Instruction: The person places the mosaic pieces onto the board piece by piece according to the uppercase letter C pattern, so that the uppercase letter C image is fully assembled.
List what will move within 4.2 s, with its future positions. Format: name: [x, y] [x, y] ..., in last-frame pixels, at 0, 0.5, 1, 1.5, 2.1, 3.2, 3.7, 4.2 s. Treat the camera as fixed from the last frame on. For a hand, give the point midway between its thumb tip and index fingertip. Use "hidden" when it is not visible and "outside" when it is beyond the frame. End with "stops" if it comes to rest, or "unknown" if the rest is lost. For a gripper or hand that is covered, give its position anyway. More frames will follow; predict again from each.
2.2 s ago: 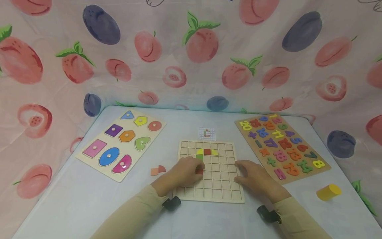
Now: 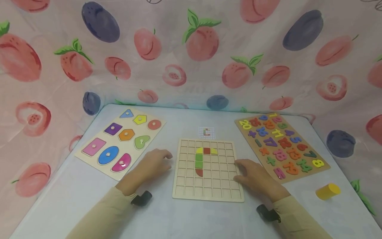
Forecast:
orange square mosaic piece: [154, 170] [154, 170] [154, 170] [154, 170] [154, 170] [154, 166] [168, 169] [178, 171]
left hand: [172, 161] [164, 163] [159, 164] [155, 168] [155, 169] [157, 164] [169, 168] [179, 169]

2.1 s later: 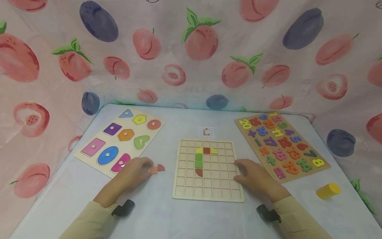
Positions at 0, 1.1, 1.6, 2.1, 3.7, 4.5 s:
orange square mosaic piece: [154, 170] [154, 166] [168, 169] [178, 172] [200, 174] [205, 174]
left hand: [155, 169] [157, 164] [168, 168] [178, 169] [200, 173] [206, 172]

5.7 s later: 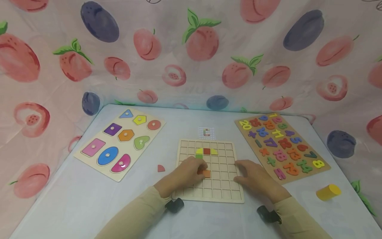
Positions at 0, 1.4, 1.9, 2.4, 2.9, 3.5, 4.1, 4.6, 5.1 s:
left hand: [207, 172] [207, 172] [205, 169] [194, 163] [182, 160] [173, 161] [166, 163] [165, 166] [169, 167]

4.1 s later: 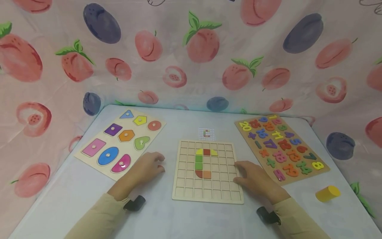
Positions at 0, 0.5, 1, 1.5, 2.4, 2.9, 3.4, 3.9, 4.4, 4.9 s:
red quarter-circle mosaic piece: [160, 168] [161, 168] [161, 168] [161, 168] [160, 165] [169, 163] [184, 166] [196, 170] [204, 171] [208, 171]
left hand: [166, 164] [165, 166] [169, 167] [168, 166] [163, 164] [172, 163] [187, 166] [199, 169] [207, 170] [211, 171]

